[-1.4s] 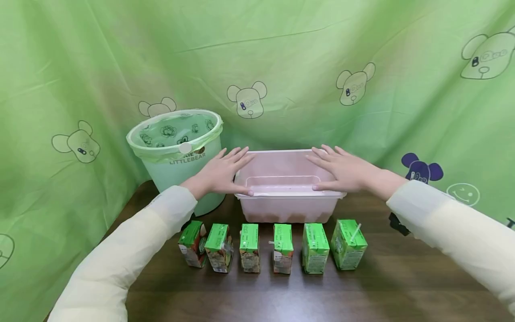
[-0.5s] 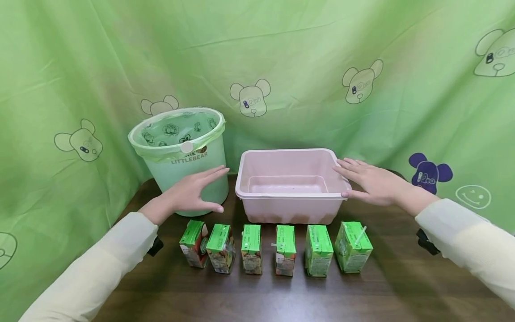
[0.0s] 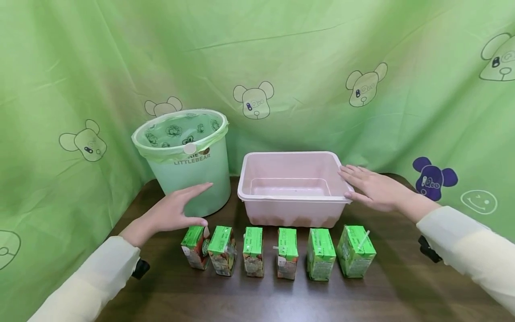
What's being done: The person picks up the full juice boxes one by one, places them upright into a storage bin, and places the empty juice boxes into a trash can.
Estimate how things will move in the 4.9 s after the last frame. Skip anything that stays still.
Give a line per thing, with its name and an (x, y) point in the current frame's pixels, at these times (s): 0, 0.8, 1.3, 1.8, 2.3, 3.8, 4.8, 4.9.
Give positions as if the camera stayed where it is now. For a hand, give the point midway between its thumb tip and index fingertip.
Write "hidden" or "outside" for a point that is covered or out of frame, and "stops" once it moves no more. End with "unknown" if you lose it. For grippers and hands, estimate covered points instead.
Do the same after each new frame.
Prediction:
green and red juice box: (196, 248) (196, 248) (197, 245) (197, 245) (195, 242) (232, 182) (302, 162) (306, 163)
left hand: (225, 203) (214, 223) (216, 236) (217, 239) (215, 235) (249, 172) (324, 150) (328, 151)

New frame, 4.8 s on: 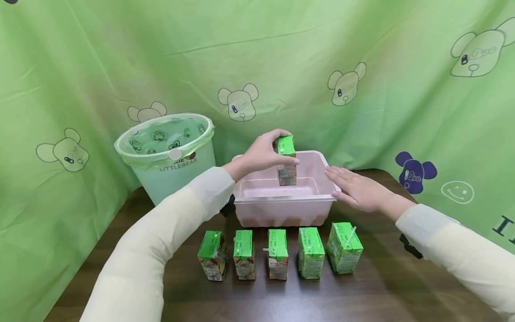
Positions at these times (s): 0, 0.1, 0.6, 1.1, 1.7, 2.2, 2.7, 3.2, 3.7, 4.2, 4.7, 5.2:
green and red juice box: (286, 161) (290, 162) (299, 170) (305, 177) (308, 181) (307, 183) stops
left hand: (308, 148) (312, 149) (322, 158) (328, 169) (331, 177) (330, 179) (330, 181) (329, 183) (329, 185) (328, 183) (327, 179) (319, 173)

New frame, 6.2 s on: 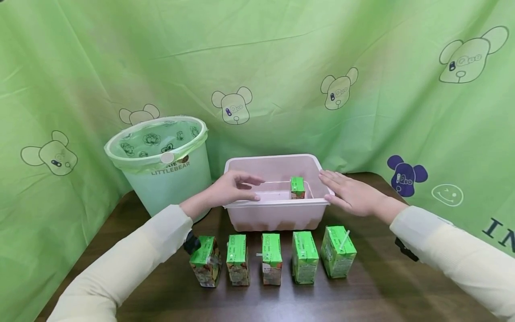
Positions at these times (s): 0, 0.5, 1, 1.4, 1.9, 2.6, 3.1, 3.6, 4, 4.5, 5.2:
green and yellow juice box: (206, 261) (206, 261) (206, 261) (206, 261) (205, 260) (205, 260) (198, 243) (200, 226) (204, 210) (222, 185) (260, 167)
left hand: (276, 189) (249, 213) (228, 235) (224, 249) (225, 252) (226, 250) (219, 233) (219, 215) (223, 196) (241, 169) (280, 151)

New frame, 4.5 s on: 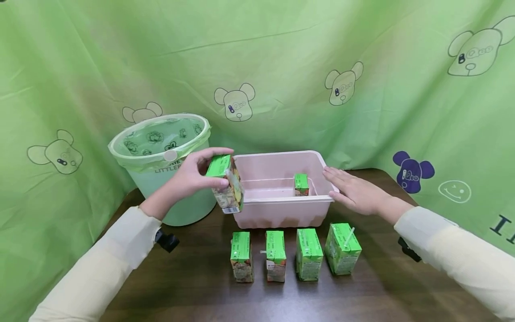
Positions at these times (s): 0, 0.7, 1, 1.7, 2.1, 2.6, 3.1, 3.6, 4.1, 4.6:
green and yellow juice box: (225, 183) (263, 165) (272, 166) (280, 176) (280, 178) (280, 180) (280, 183) (281, 184) stops
left hand: (244, 167) (284, 148) (293, 152) (302, 164) (302, 167) (303, 171) (303, 175) (305, 179) (308, 183) (306, 185)

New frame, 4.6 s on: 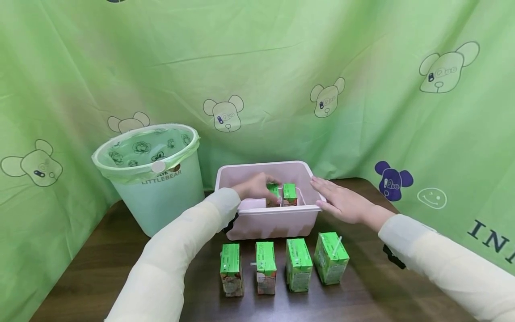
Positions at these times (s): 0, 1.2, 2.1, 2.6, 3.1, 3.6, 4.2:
left hand: (294, 193) (293, 188) (286, 184) (272, 193) (254, 210) (250, 237) (251, 256)

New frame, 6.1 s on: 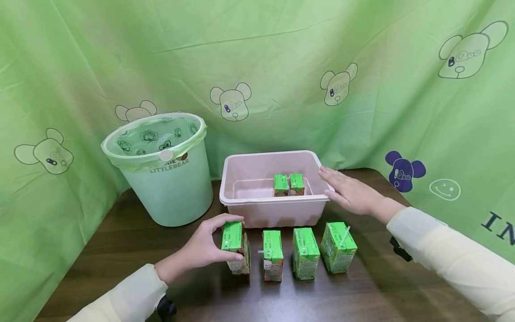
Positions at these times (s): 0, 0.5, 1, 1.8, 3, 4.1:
green and orange juice box: (235, 248) (234, 225) (236, 191) (252, 165) (257, 175) (261, 182)
left hand: (257, 237) (252, 214) (254, 181) (271, 154) (278, 165) (283, 176)

